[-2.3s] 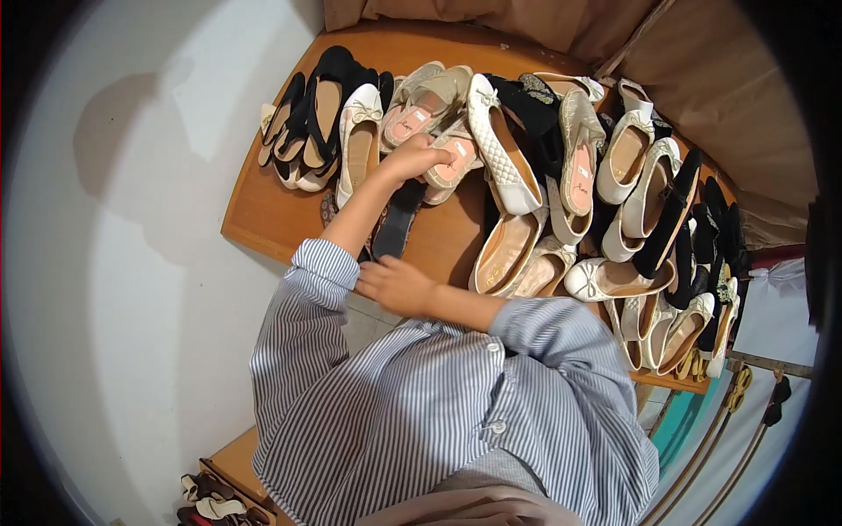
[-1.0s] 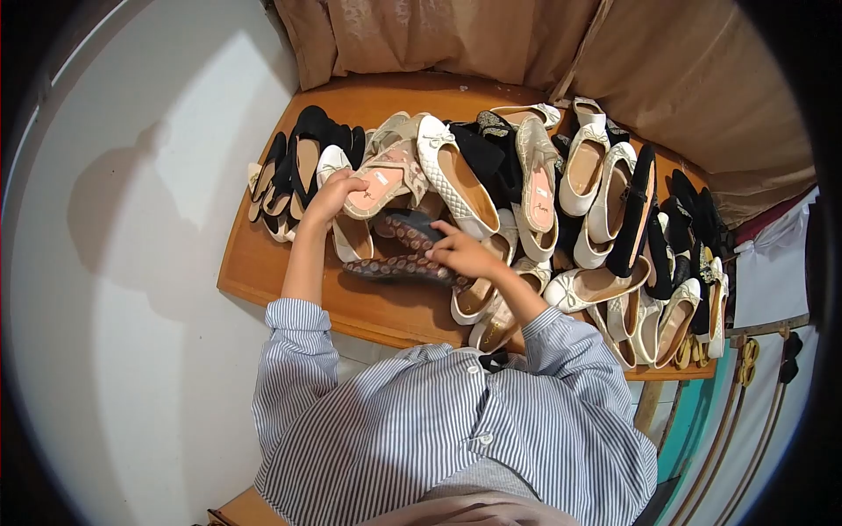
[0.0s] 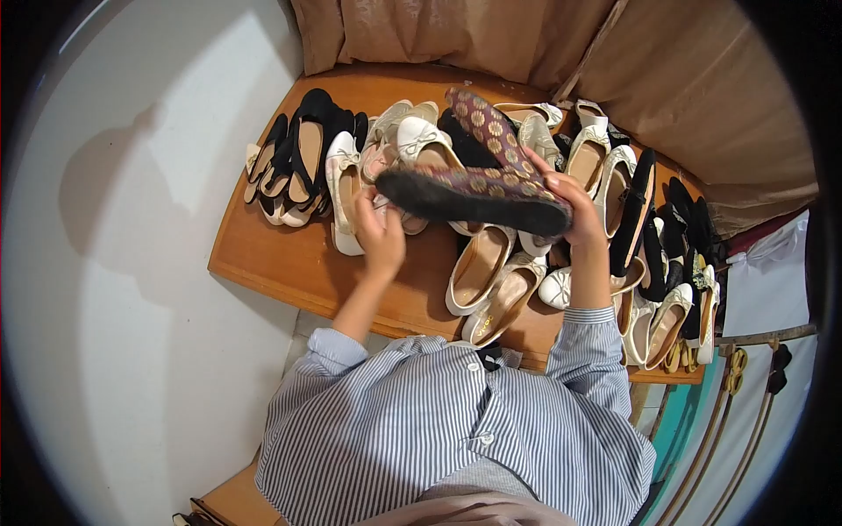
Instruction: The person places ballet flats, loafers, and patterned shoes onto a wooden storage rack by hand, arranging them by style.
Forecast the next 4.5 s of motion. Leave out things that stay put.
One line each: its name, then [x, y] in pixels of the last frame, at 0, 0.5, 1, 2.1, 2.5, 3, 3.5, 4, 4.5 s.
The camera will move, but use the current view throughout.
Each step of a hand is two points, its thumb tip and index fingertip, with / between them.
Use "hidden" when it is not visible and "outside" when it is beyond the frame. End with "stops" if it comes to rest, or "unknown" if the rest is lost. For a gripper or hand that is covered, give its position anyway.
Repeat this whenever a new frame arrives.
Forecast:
maroon patterned flat: [471, 199] [425, 159] [443, 157] [437, 168] [439, 169] [441, 166] [434, 171] stops
maroon patterned flat: [491, 134] [496, 158] [505, 153] [477, 159] [486, 164] stops
beige mule with pink insole: [380, 171] [386, 210] stops
beige mule with pink insole: [538, 142] [538, 142] [538, 142] [538, 142] [538, 142] [538, 142] [538, 142] [544, 173] [529, 166]
white ballet flat: [537, 242] [537, 242] [537, 242] [537, 242] [537, 242] [537, 242] [538, 234] [526, 225] [520, 222]
left hand: [392, 204]/[377, 187] [442, 195]/[444, 174] [446, 183]/[431, 159] [439, 189]/[420, 165] [440, 186]/[417, 164] [437, 203]/[424, 182] [518, 258]/[529, 232] [521, 258]/[529, 243] [517, 255]/[514, 251]
right hand: [551, 182]/[522, 180] [487, 196]/[497, 181] [541, 182]/[497, 164] [470, 209]/[480, 191] [486, 228]/[493, 207] [519, 300]/[520, 291] [537, 262]/[554, 237] [549, 252]/[558, 227] [557, 244]/[563, 236]

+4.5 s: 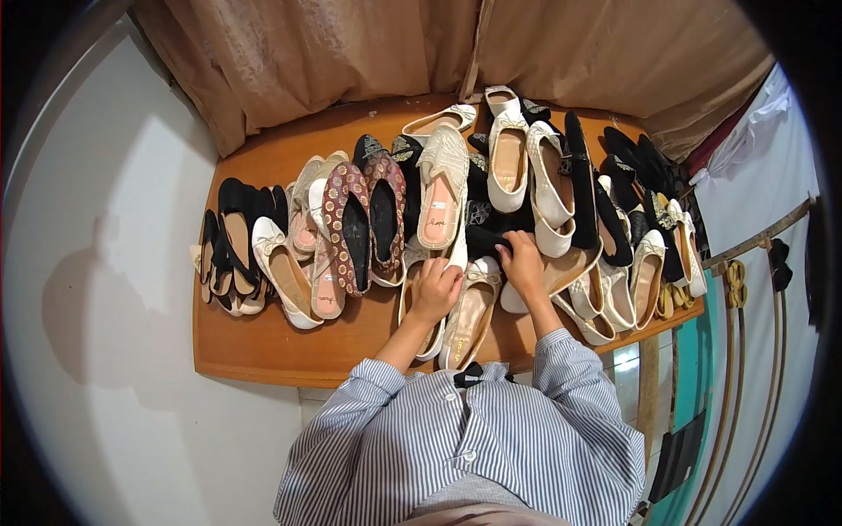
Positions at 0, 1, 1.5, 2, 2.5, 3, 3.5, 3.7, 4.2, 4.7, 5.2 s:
black loafer with silver embroidery: [488, 238] [410, 233] [407, 246] [414, 243] [417, 245] [417, 245] [418, 244] [417, 244] [422, 247] [423, 241] [409, 213]
black loafer with silver embroidery: hidden [606, 196] [606, 196] [606, 196] [606, 196] [606, 196] [606, 196] [606, 196] [605, 188] [583, 167] [451, 202]
left hand: [461, 277]/[457, 275] [415, 274]/[412, 255] [403, 277]/[402, 258] [408, 275]/[409, 259] [420, 278]/[418, 267] [418, 278]/[417, 265] [418, 277]/[418, 265] [418, 277]/[418, 266] [422, 278]/[423, 269] [423, 272]/[426, 265] [411, 240]/[401, 222]
right hand: [501, 250]/[504, 239] [440, 316]/[430, 296] [447, 309]/[445, 275] [436, 307]/[445, 269] [441, 299]/[447, 270] [442, 300]/[449, 271] unknown

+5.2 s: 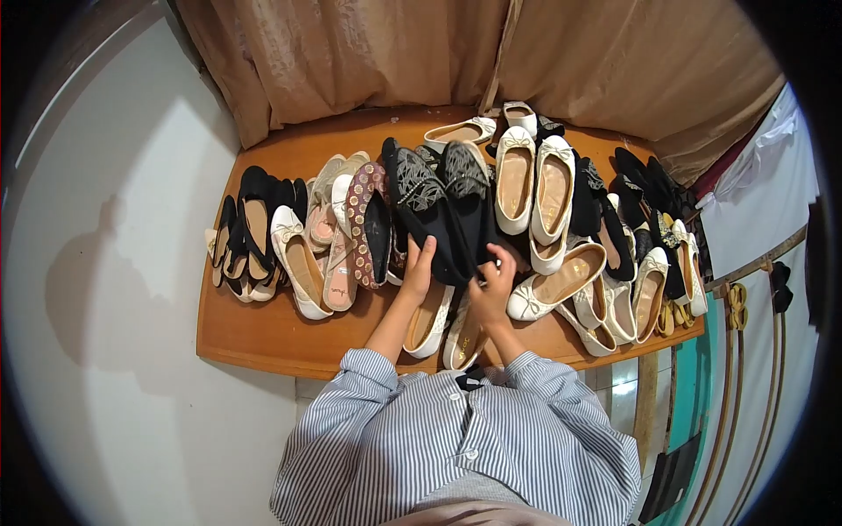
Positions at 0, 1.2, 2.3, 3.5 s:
black loafer with silver embroidery: [426, 213] [536, 203] [780, 349] [790, 328]
black loafer with silver embroidery: [467, 204] [593, 213] [783, 378] [791, 350]
left hand: [426, 238]/[418, 221] [532, 254]/[515, 221] [771, 356]/[776, 339] [779, 344]/[788, 324]
right hand: [474, 272]/[484, 271] [557, 292]/[569, 279] [761, 382]/[769, 387] [778, 350]/[786, 354]

